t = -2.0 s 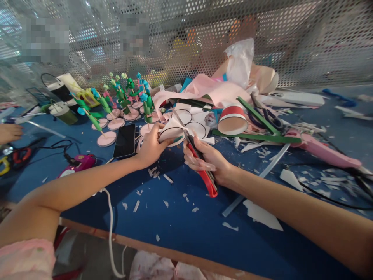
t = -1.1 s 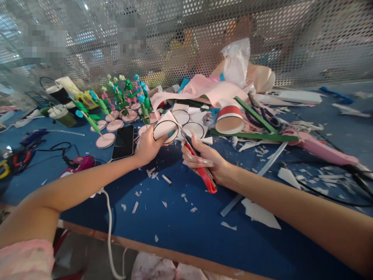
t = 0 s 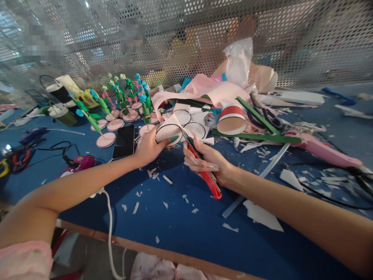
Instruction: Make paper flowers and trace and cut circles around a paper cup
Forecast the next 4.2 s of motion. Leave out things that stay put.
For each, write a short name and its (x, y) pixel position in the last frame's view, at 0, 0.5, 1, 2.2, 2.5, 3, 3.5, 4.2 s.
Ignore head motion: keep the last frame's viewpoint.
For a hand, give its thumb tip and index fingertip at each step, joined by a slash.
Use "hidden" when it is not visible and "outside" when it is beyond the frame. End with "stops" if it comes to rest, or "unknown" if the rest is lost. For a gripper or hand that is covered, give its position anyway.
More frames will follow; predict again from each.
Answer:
left hand: (172, 137)/(167, 126) (173, 139)/(168, 127) (174, 141)/(170, 133) (171, 143)/(171, 130) (175, 142)/(171, 132) (176, 138)/(172, 134) stops

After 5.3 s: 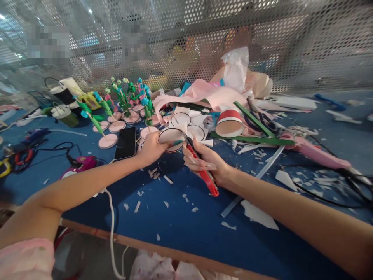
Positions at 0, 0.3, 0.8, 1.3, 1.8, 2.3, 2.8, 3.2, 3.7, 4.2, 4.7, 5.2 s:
red utility knife: (200, 164) (199, 164) (199, 164) (200, 162) (197, 162) (200, 152) (196, 161) stops
right hand: (186, 133)/(189, 151) (186, 132)/(190, 155) (186, 135)/(190, 157) (185, 133)/(188, 150) (184, 134)/(183, 150) (191, 126)/(192, 142) (185, 139)/(185, 151) stops

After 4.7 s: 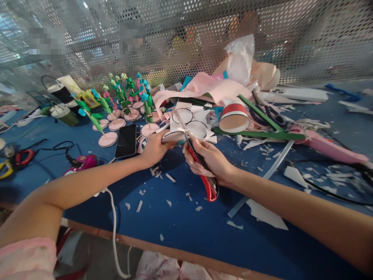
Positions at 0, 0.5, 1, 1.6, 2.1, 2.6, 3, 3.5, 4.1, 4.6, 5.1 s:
white disc with black outline and pink backing: (174, 138) (172, 135) (172, 136) (175, 133) (169, 129) (171, 130) (172, 133) (174, 135) (173, 136) (175, 135) (170, 129)
left hand: (177, 141)/(176, 140) (177, 137)/(175, 132) (178, 139)/(175, 135) (179, 139)/(173, 132) (172, 132)/(168, 127) (172, 134)/(169, 127) (174, 136)/(171, 131) (175, 139)/(173, 135) (176, 138)/(175, 134) (175, 138)/(171, 134) (177, 136)/(167, 124)
right hand: (187, 135)/(188, 148) (187, 135)/(188, 149) (187, 136)/(187, 151) (191, 128)/(193, 148) (190, 130)/(192, 147) (189, 131)/(190, 148) (190, 132)/(192, 150) (189, 129)/(191, 149) (187, 135)/(187, 150) (191, 131)/(191, 147) (192, 131)/(190, 147)

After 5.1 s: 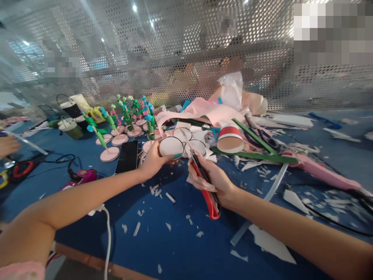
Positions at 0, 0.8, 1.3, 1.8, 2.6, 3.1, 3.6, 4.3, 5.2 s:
red utility knife: (202, 177) (194, 180) (196, 180) (197, 181) (192, 177) (197, 177) (197, 179) (198, 181) (204, 166)
white disc with black outline and pink backing: (171, 147) (172, 151) (171, 151) (171, 152) (172, 152) (172, 152) (171, 152) (172, 154) (177, 160)
left hand: (178, 154)/(168, 141) (171, 155)/(170, 144) (170, 154)/(171, 146) (171, 155)/(172, 150) (172, 155)/(171, 157) (173, 154)/(170, 145) (172, 154)/(173, 149) (175, 157)/(177, 153) (178, 157)/(172, 146)
right hand: (192, 150)/(190, 166) (183, 165)/(185, 143) (183, 164)/(185, 147) (184, 164)/(184, 147) (181, 165)/(182, 146) (187, 161)/(187, 146) (186, 162)/(186, 146) (185, 163)/(185, 147) (189, 156)/(190, 153)

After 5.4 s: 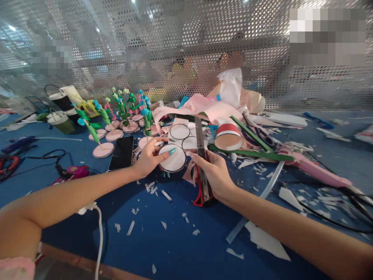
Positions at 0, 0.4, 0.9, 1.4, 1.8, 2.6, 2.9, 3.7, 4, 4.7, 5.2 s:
red utility knife: (202, 163) (199, 165) (200, 165) (198, 166) (202, 164) (200, 164) (201, 164) (204, 164) (201, 166) (196, 169) (194, 170)
white disc with black outline and pink backing: (173, 158) (173, 160) (173, 159) (174, 166) (174, 159) (176, 159) (176, 158) (172, 148) (170, 146) (169, 146) (169, 141)
left hand: (175, 153)/(167, 142) (176, 157)/(169, 144) (176, 156)/(168, 144) (179, 162)/(173, 145) (176, 155)/(169, 144) (178, 156)/(168, 146) (178, 156)/(169, 146) (173, 150)/(165, 142) (170, 149)/(165, 138) (165, 149)/(173, 141) (169, 145)/(168, 141)
right hand: (188, 153)/(189, 156) (185, 156)/(188, 158) (186, 155)/(193, 165) (184, 157)/(187, 158) (189, 152)/(194, 159) (190, 152)/(194, 166) (191, 151)/(194, 163) (191, 149)/(195, 157) (189, 149)/(195, 163) (184, 154)/(188, 165) (183, 156)/(186, 166)

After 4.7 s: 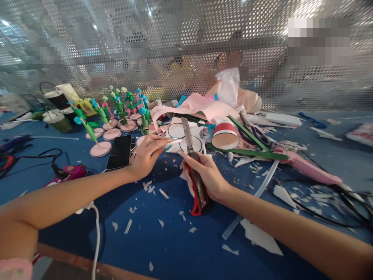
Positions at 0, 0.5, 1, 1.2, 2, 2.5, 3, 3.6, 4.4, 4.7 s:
red utility knife: (194, 167) (191, 169) (195, 177) (195, 178) (197, 180) (197, 176) (197, 177) stops
left hand: (162, 148)/(171, 140) (166, 144)/(166, 140) (168, 148)/(165, 137) (168, 149)/(166, 139) (168, 151)/(168, 146) (170, 152)/(169, 148) (170, 151)/(169, 147) (169, 152)/(168, 153) stops

